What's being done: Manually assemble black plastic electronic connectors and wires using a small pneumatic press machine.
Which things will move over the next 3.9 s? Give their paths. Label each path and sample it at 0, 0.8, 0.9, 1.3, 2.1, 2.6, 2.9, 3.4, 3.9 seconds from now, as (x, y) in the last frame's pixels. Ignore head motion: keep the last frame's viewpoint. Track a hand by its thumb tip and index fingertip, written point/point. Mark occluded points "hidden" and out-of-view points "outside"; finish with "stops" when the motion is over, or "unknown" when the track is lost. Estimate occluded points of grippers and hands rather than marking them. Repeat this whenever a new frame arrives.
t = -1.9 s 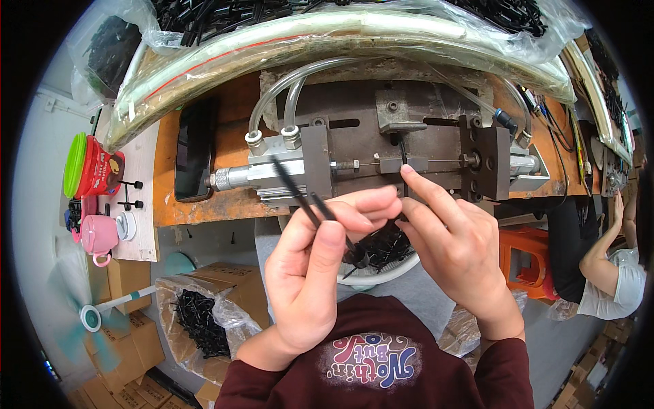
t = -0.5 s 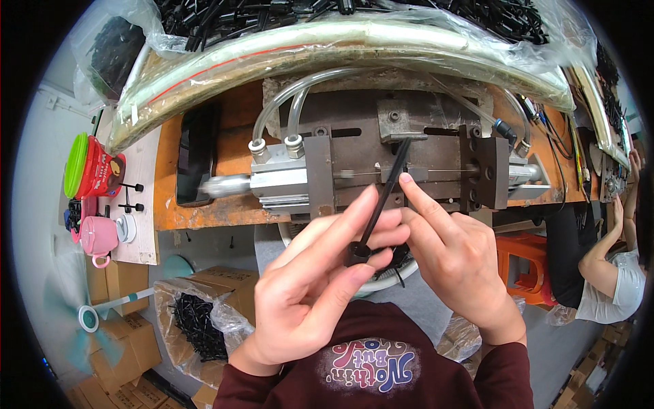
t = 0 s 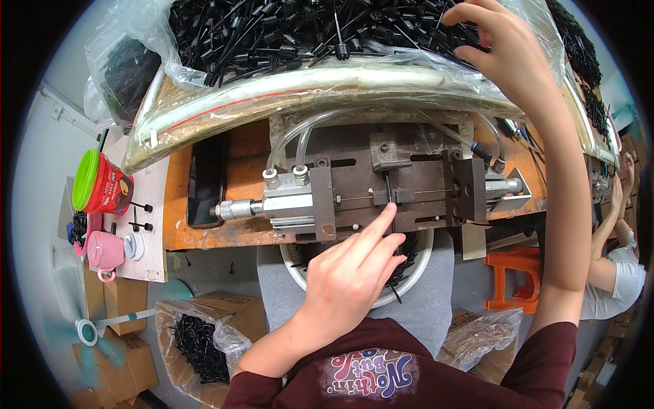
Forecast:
black plastic rod with cap: (390, 198) (391, 183) (391, 183) hidden hidden hidden hidden hidden hidden
black plastic rod with cap: hidden (424, 187) (416, 199) (394, 192) hidden hidden hidden hidden hidden
black plastic rod with cap: hidden hidden hidden hidden hidden (499, 101) (436, 197) (394, 198) (392, 190)
left hand: (396, 260)/(394, 239) (396, 230)/(389, 204) (375, 145)/(368, 128) (346, 52)/(334, 35) (400, 267)/(405, 243) (398, 250)/(398, 230) (423, 259)/(430, 215) (404, 261)/(400, 242) (398, 247)/(397, 233)
right hand: (465, 45)/(457, 26) (428, 231)/(427, 208) (418, 248)/(419, 229) (401, 250)/(400, 236) (463, 70)/(461, 55) (501, 108)/(489, 76) (432, 197)/(428, 186) (442, 32)/(413, 12) (387, 40)/(368, 27)

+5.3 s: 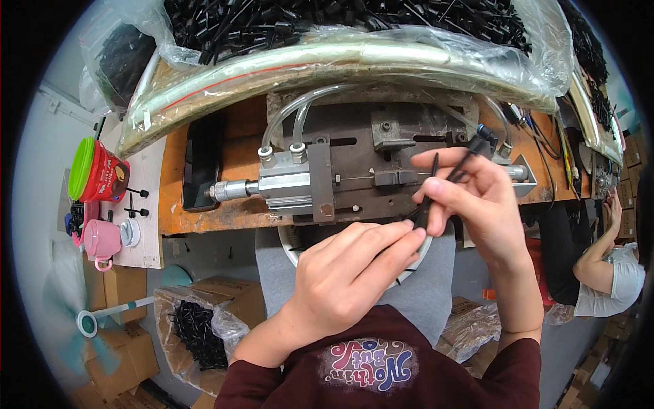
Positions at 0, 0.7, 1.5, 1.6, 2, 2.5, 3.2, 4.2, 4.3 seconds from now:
black plastic rod with cap: (428, 192) (396, 176) hidden hidden hidden hidden hidden hidden hidden
black plastic rod with cap: (450, 186) (478, 219) (395, 175) (396, 175) (396, 175) hidden hidden hidden hidden
black plastic rod with cap: (460, 166) (502, 203) (499, 189) (505, 190) (458, 211) (397, 176) hidden hidden hidden
left hand: (404, 260)/(417, 234) (396, 235)/(398, 212) (390, 233)/(395, 218) (392, 231)/(398, 218) (391, 233)/(400, 213) (381, 302)/(384, 282) (394, 305)/(397, 289) (406, 279)/(405, 265) (407, 275)/(406, 261)
right hand: (430, 183)/(417, 163) (480, 206)/(482, 197) (558, 187)/(477, 164) (566, 194)/(481, 166) (449, 272)/(468, 224) (406, 233)/(406, 218) (392, 9)/outside outside outside

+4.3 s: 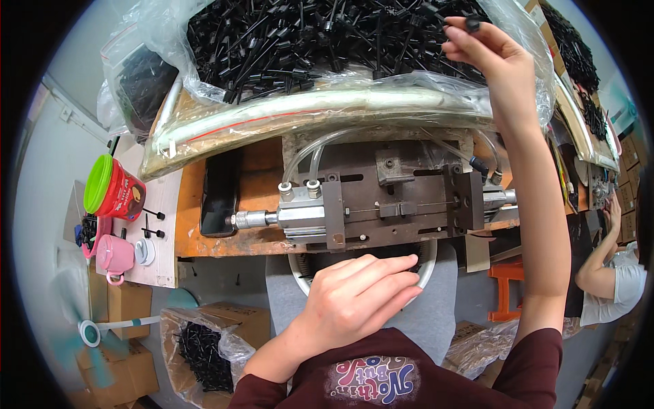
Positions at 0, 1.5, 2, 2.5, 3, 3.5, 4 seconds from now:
black plastic rod with cap: (458, 24) (399, 204) hidden hidden hidden hidden hidden
black plastic rod with cap: hidden (470, 229) (413, 259) (400, 203) (405, 239) hidden hidden
black plastic rod with cap: hidden (503, 243) (485, 248) (478, 243) (416, 222) (401, 202) hidden
left hand: (411, 291)/(409, 278) (396, 256)/(402, 235) (405, 289)/(410, 260) (399, 250)/(401, 235) (399, 294)/(404, 276) (399, 324)/(400, 298) (396, 328)/(393, 310)
right hand: (459, 33)/(452, 23) (470, 240)/(466, 219) (445, 252)/(455, 217) (449, 287)/(479, 222) (420, 258)/(422, 245) (405, 255)/(408, 243) (447, 69)/(431, 37)

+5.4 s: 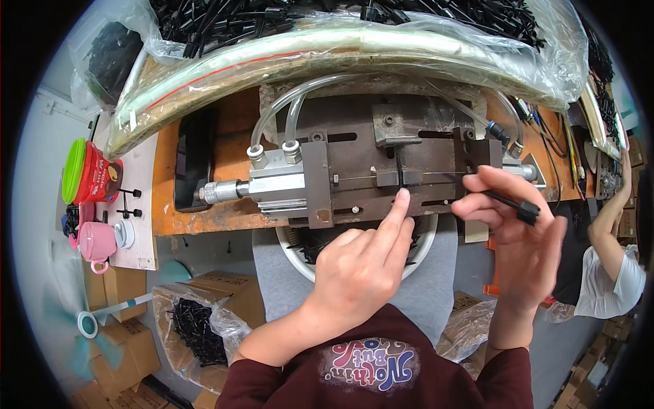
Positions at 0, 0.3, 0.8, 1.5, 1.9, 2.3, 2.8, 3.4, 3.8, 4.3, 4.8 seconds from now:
black plastic rod with cap: (400, 181) (399, 172) (395, 237) hidden hidden hidden hidden hidden hidden hidden hidden
black plastic rod with cap: (496, 196) (478, 205) (401, 182) (403, 187) hidden hidden hidden hidden hidden hidden hidden
black plastic rod with cap: hidden hidden hidden hidden hidden hidden hidden (342, 203) (394, 253) (408, 204) (400, 170)
black plastic rod with cap: hidden hidden hidden hidden hidden (372, 5) (462, 11) (503, 206) (495, 242) (494, 242) (487, 250)
black plastic rod with cap: hidden hidden hidden hidden hidden outside outside (526, 170) (506, 206) (505, 205) (498, 213)
black plastic rod with cap: hidden hidden hidden hidden hidden outside outside (529, 174) (510, 210) (510, 211) (503, 218)
black plastic rod with cap: hidden hidden hidden hidden hidden outside outside (533, 178) (514, 214) (514, 214) (508, 221)
left hand: (399, 245)/(402, 224) (398, 233)/(402, 213) (383, 296)/(387, 278) (390, 316)/(389, 288) (386, 320)/(385, 297) (387, 323)/(387, 300) (409, 162)/(432, 112) (371, 187)/(316, 69) (413, 264)/(418, 226) (386, 260)/(400, 227) (400, 231)/(402, 211)
right hand: (553, 207)/(483, 167) (476, 254)/(484, 210) (415, 246)/(412, 226) (430, 35)/(417, 14) (374, 8)/(372, 3) (400, 6)/outside outside (549, 180)/(538, 158) (539, 218)/(531, 202) (539, 220)/(533, 203) (532, 226)/(525, 209)

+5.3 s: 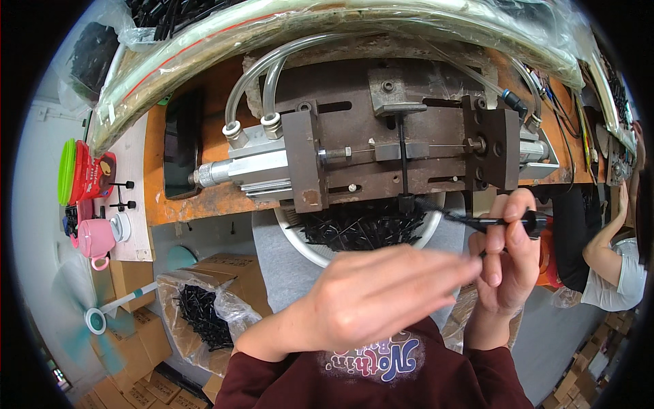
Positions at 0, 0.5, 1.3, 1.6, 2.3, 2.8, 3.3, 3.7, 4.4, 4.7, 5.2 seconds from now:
black plastic rod with cap: (484, 253) (405, 162) (407, 180) hidden hidden hidden hidden hidden hidden hidden hidden
black plastic rod with cap: (485, 221) (510, 194) (440, 220) (404, 158) (403, 150) (399, 194) hidden hidden hidden hidden hidden
black plastic rod with cap: (490, 224) (507, 187) (486, 196) (497, 238) (489, 219) (437, 199) (403, 147) (401, 147) hidden hidden hidden
black plastic rod with cap: (497, 224) (514, 201) (499, 216) (522, 203) (536, 249) (487, 242) (510, 229) (446, 197) (403, 149) (407, 163) hidden
left hand: (446, 302)/(467, 267) (405, 228)/(409, 205) (428, 283)/(437, 251) (401, 225)/(409, 203) (403, 218)/(408, 196) (424, 260)/(433, 223) (400, 220)/(406, 197) (398, 219)/(404, 198) (376, 286)/(376, 273) (367, 261)/(364, 240) (273, 206)/(259, 193)
right hand: (513, 225)/(504, 208) (511, 219)/(520, 200) (444, 236)/(447, 210) (465, 216)/(487, 201) (456, 248)/(497, 247) (431, 259)/(446, 243) (441, 283)/(489, 241) (432, 248)/(441, 230) (413, 217)/(412, 200) (412, 221)/(413, 206) (407, 255)/(392, 230)

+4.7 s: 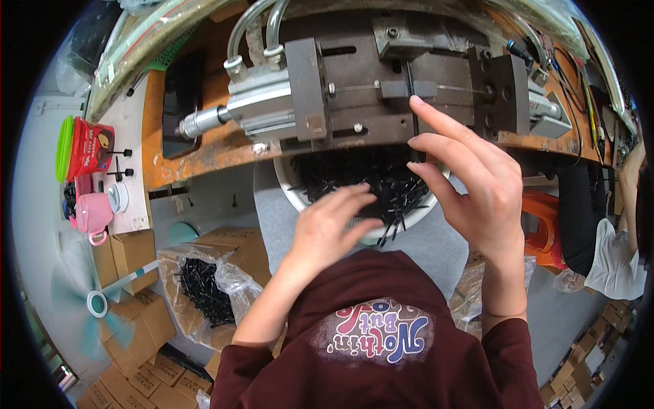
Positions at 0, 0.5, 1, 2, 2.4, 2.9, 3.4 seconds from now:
left hand: (372, 221)/(369, 198) (274, 170)/(260, 158) (288, 175)/(274, 162) (376, 248)/(379, 222) (357, 239)/(360, 217) (359, 231)/(379, 222) (351, 221)/(384, 206)
right hand: (421, 170)/(422, 151) (413, 219)/(398, 190) (362, 176)/(363, 129) unknown

